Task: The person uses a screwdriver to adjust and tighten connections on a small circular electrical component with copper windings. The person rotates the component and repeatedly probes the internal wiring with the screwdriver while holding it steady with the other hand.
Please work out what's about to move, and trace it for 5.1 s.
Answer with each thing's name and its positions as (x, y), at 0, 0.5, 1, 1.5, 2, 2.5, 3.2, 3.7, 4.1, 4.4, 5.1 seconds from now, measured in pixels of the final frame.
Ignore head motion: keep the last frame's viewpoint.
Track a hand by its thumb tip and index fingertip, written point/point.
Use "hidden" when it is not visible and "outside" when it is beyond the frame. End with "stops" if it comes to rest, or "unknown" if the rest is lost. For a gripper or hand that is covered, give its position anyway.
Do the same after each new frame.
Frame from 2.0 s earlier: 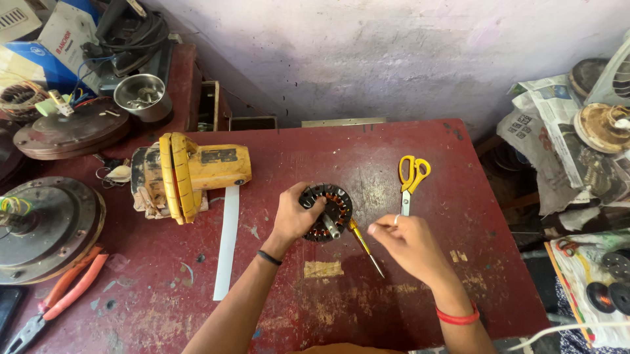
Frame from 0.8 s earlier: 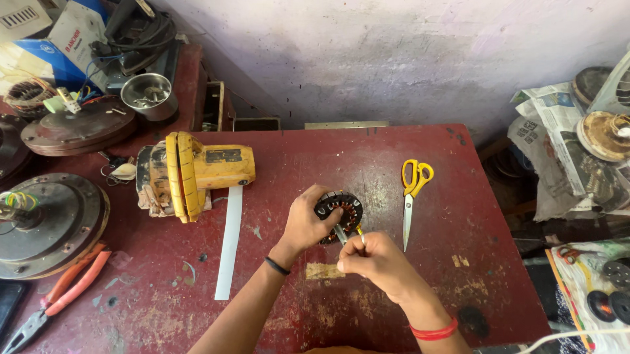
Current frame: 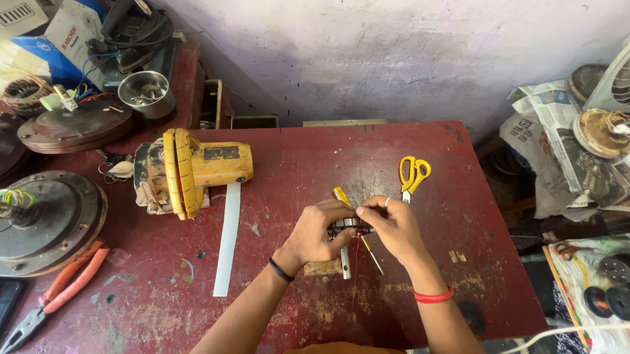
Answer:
black circular stator with copper windings: (345, 226) (349, 226) (349, 227) (347, 224) (341, 217) (332, 212) stops
yellow-handled screwdriver: (359, 234) (359, 234) (359, 234) (359, 234) (359, 234) (359, 234) (359, 234) (391, 196) (409, 211) (401, 205) (370, 187)
left hand: (351, 234)/(354, 216) (352, 234)/(355, 206) (349, 235)/(364, 211) (347, 230)/(349, 213) (330, 225)/(335, 209) (326, 206)/(326, 194) (335, 205)/(332, 191) (338, 209)/(334, 197) stops
right hand: (360, 210)/(359, 214) (367, 210)/(368, 216) (369, 212)/(366, 214) (364, 202)/(363, 199) (348, 230)/(346, 226) (352, 244)/(349, 242) (374, 241)/(381, 228) (386, 223)/(387, 227) (362, 212)/(365, 207) (359, 211)/(363, 205) (347, 201)/(350, 199)

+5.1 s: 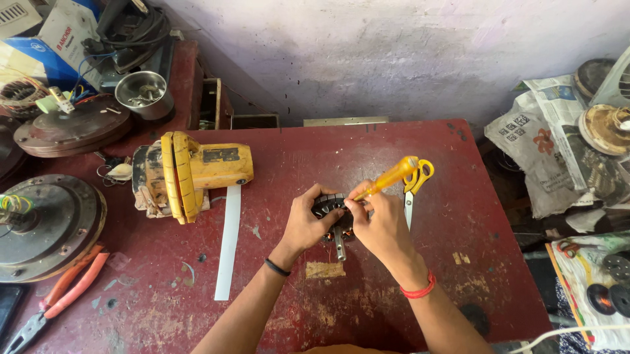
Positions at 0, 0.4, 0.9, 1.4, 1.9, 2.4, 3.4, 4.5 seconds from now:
black circular stator with copper windings: (335, 213) (336, 218) (337, 238) (337, 241) (336, 224) stops
yellow-handled screwdriver: (374, 189) (394, 229) (411, 206) (404, 209) (396, 187) (384, 194) (373, 218) (359, 168)
left hand: (341, 213)/(336, 199) (341, 217)/(338, 209) (344, 249)/(339, 230) (342, 252)/(340, 237) (337, 230)/(334, 217) (335, 235)/(325, 218) (341, 236)/(332, 218) (337, 237)/(336, 219)
right hand: (349, 202)/(352, 200) (355, 223)/(358, 222) (374, 210)/(372, 209) (375, 208)/(372, 212) (368, 188)/(370, 189) (350, 211)/(353, 210) (345, 218)/(352, 216) (340, 199)/(341, 199)

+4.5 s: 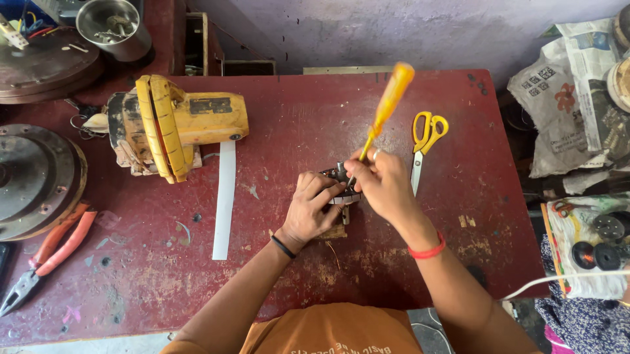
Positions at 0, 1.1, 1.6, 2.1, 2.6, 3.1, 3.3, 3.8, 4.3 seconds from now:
yellow-handled screwdriver: (375, 131) (357, 118) (369, 150) (371, 192) (378, 122) (398, 170) (391, 180) stops
left hand: (343, 204)/(344, 186) (342, 205)/(343, 186) (344, 203)/(344, 188) (344, 203)/(343, 187) (342, 200)/(346, 178) (340, 202)/(343, 183) (341, 205)/(339, 179) (329, 209)/(328, 179) (336, 203)/(331, 175)
right hand: (349, 164)/(349, 165) (343, 155)/(345, 163) (347, 168)/(349, 174) (349, 187)/(354, 187) (358, 149)/(355, 153) (391, 186)/(396, 189) (385, 198)/(394, 197) (343, 216)/(343, 192) (360, 199)/(348, 186)

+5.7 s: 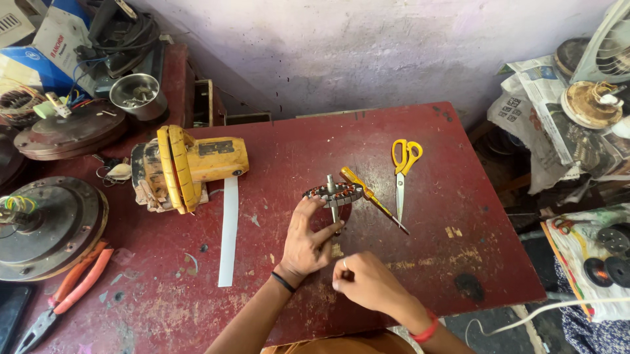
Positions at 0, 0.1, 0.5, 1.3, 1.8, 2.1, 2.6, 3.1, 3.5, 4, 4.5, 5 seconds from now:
left hand: (326, 240)/(339, 224) (330, 239)/(336, 225) (334, 229)/(331, 215) (333, 220)/(323, 207) (329, 216)/(324, 195) (329, 218)/(324, 194) (327, 219)/(323, 196) (323, 219)/(328, 196) (329, 217)/(334, 197) (329, 219)/(335, 196) (334, 196)/(333, 195) (334, 193)/(332, 193)
right hand: (337, 284)/(340, 282) (341, 279)/(345, 281) (349, 205)/(348, 206) (335, 191)/(338, 187) (335, 185)/(337, 180) (345, 219)/(345, 215) (342, 234)/(344, 232) (346, 254)/(351, 253) (346, 238)/(343, 231) (348, 213)/(346, 214) stops

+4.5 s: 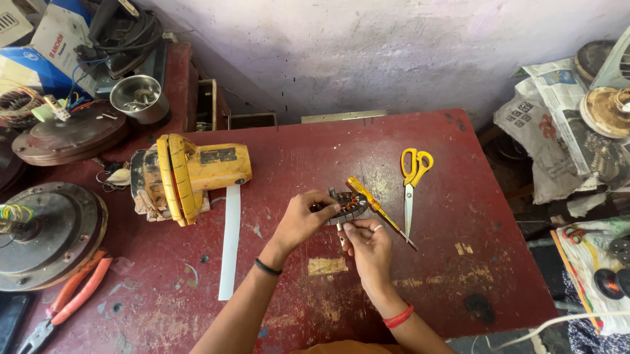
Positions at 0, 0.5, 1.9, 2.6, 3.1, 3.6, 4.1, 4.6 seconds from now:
black circular stator with copper windings: (342, 207) (341, 209) (339, 211) (337, 212) (331, 213) stops
yellow-handled screwdriver: (380, 211) (380, 211) (380, 211) (404, 183) (377, 183) (345, 180) (330, 154) (363, 187)
left hand: (336, 208)/(335, 206) (335, 205)/(334, 204) (331, 229)/(337, 209) stops
right hand: (348, 226)/(349, 227) (347, 228)/(346, 228) (362, 297)/(358, 280) (393, 203)/(392, 205) (350, 198)/(355, 193) (331, 203)/(337, 202) (329, 182)/(329, 187) (340, 202)/(340, 204)

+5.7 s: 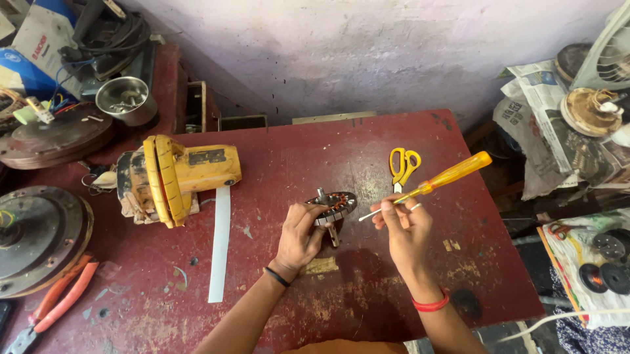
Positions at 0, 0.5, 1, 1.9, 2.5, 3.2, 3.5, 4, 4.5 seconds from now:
black circular stator with copper windings: (330, 208) (322, 194) stops
yellow-handled screwdriver: (423, 189) (404, 193) (374, 172) (382, 209) (377, 208) (363, 210) stops
left hand: (329, 224)/(324, 206) (315, 187)/(318, 178) (321, 183)/(327, 176) (324, 180)/(323, 172) (324, 182)/(324, 176) (326, 185)/(325, 179) (324, 183)/(323, 178) (321, 178)/(319, 173) (321, 179)/(321, 173)
right hand: (386, 202)/(382, 201) (361, 198)/(359, 192) (344, 176)/(341, 176) (350, 198)/(348, 193) (369, 226)/(378, 227) (335, 190)/(334, 191) (331, 237)/(330, 243) (303, 282)/(307, 264) (356, 264)/(375, 270)

